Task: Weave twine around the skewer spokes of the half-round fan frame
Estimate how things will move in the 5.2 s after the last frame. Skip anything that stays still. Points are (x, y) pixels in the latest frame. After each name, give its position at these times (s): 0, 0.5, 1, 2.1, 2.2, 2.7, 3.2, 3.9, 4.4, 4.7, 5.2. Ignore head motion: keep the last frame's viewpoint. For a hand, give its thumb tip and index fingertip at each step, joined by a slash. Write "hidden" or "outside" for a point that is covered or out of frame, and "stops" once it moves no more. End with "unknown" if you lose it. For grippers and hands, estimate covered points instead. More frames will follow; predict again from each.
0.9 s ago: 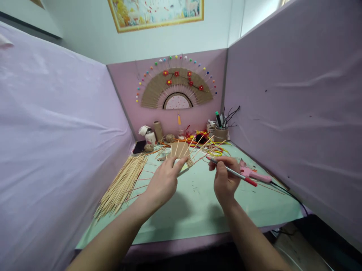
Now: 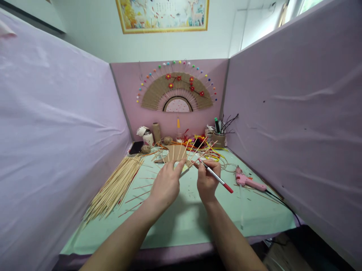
half-round cardboard fan frame with skewer spokes: (168, 170) (169, 173) (169, 174) (168, 175) (168, 175) (168, 179) (164, 182) stops
red and silver marker pen: (216, 176) (216, 177) (216, 178) (216, 179) (218, 179) (218, 173) (219, 181) (210, 183) stops
left hand: (173, 177)/(185, 159) (175, 178)/(184, 160) (175, 178)/(184, 161) (173, 182)/(183, 163) (173, 182)/(183, 163) (190, 176)/(191, 165) (189, 166)/(190, 169) stops
right hand: (201, 164)/(205, 165) (203, 165)/(205, 167) (202, 165)/(204, 167) (203, 166)/(204, 167) (207, 164)/(207, 163) (200, 160)/(206, 159) (209, 166)/(202, 160) (198, 170)/(199, 172) stops

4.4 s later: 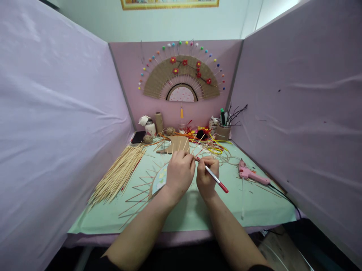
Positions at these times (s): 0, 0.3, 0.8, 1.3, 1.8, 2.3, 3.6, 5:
half-round cardboard fan frame with skewer spokes: (166, 174) (166, 174) (166, 173) (166, 173) (165, 173) (166, 173) (166, 181) (160, 182)
red and silver marker pen: (213, 175) (213, 175) (213, 175) (213, 175) (213, 175) (214, 175) (202, 166) (202, 167)
left hand: (193, 158)/(195, 161) (193, 159)/(195, 161) (194, 159)/(194, 161) (193, 159)/(194, 162) (194, 159)/(194, 162) (194, 159)/(194, 162) (195, 169)/(196, 172) (166, 191)/(178, 178)
right hand: (201, 161)/(202, 163) (201, 161)/(202, 164) (201, 161)/(203, 164) (201, 161)/(202, 164) (201, 161)/(202, 164) (201, 161)/(202, 164) (206, 164)/(202, 159) (213, 172)/(210, 171)

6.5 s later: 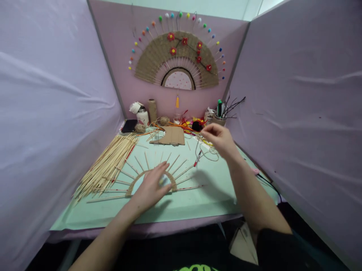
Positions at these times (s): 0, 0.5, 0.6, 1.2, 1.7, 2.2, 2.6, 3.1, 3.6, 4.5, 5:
length of jute twine: (208, 149) (191, 165) (194, 161) (193, 160) (189, 149) (184, 152) (183, 153) (181, 156) (182, 156) (184, 155) (185, 158)
scissors with red and yellow handles: (209, 138) (209, 138) (209, 138) (209, 138) (209, 138) (208, 137) (215, 134) (207, 183) (204, 183) (208, 145) (209, 146)
left hand: (170, 182)/(169, 164) (185, 160)/(184, 164) (183, 160)/(182, 163) (183, 163)/(183, 167) (181, 163)/(182, 166) (181, 162)/(181, 165) (178, 160)/(180, 162) (181, 162)/(182, 165) (187, 169)/(189, 170) (181, 161)/(185, 161) (184, 166)/(185, 156)
right hand: (200, 133)/(202, 135) (190, 149)/(189, 153) (202, 135)/(200, 136) (204, 137)/(207, 136) (191, 114)/(193, 115) (204, 140)/(206, 139) (220, 140)/(220, 138) (208, 197)/(206, 181) (202, 191)/(207, 187) (208, 146)/(212, 145) (188, 162)/(186, 162)

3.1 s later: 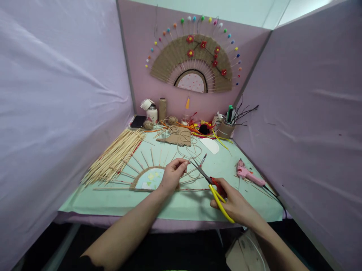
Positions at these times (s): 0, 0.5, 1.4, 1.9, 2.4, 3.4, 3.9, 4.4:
half-round cardboard fan frame with skewer spokes: (153, 176) (153, 176) (153, 176) (153, 176) (158, 176) (159, 169) stops
length of jute twine: (190, 156) (191, 156) (192, 155) (193, 158) (201, 157) (200, 168) stops
scissors with red and yellow handles: (212, 186) (209, 186) (215, 149) stops
pink hot glue gun: (247, 174) (247, 174) (247, 174) (247, 174) (247, 174) (247, 174) (246, 171) (256, 175)
left hand: (188, 162)/(188, 165) (194, 170)/(195, 171) (188, 161)/(192, 162) (191, 167)/(192, 156) (182, 187)/(183, 189) (186, 173)/(186, 174) stops
right hand: (212, 200)/(211, 184) (207, 194)/(211, 191) (215, 150)/(219, 149) (195, 163)/(193, 162) (223, 175)/(222, 175) (219, 175)/(216, 170) (246, 176)/(248, 174) (248, 181)/(241, 174)

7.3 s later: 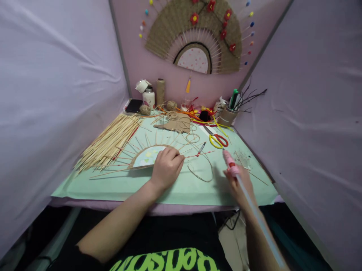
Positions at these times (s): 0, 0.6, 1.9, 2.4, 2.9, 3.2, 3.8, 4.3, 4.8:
length of jute twine: (196, 154) (196, 154) (195, 140) (186, 142) (190, 136) (192, 135) (193, 146) stops
pink hot glue gun: (232, 166) (250, 162) stops
right hand: (225, 170)/(226, 175) (222, 167)/(221, 163) (219, 135)/(219, 139) (190, 152)/(191, 154) (187, 151)/(188, 153) (185, 152)/(186, 154) (197, 152)/(196, 154) (192, 162)/(189, 167) (190, 163)/(188, 166)

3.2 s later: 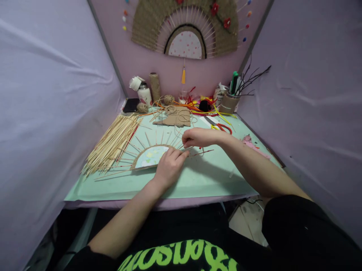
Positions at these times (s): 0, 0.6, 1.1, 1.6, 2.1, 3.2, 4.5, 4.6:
half-round cardboard fan frame with skewer spokes: (154, 154) (157, 155) (156, 155) (156, 155) (157, 155) (159, 155) stops
length of jute twine: (191, 128) (193, 139) (193, 142) (193, 142) stops
left hand: (184, 158)/(189, 152) (185, 158)/(189, 153) (185, 159)/(189, 153) (186, 159)/(188, 154) (186, 158)/(189, 154) (188, 159)/(192, 155) (190, 160)/(191, 162) (190, 160)/(191, 162)
right hand: (186, 146)/(187, 148) (196, 145)/(196, 147) (193, 155)/(191, 161) (191, 157)/(190, 160) (191, 156)/(189, 160) (194, 157)/(192, 158) (194, 158)/(193, 162) (194, 158)/(193, 162)

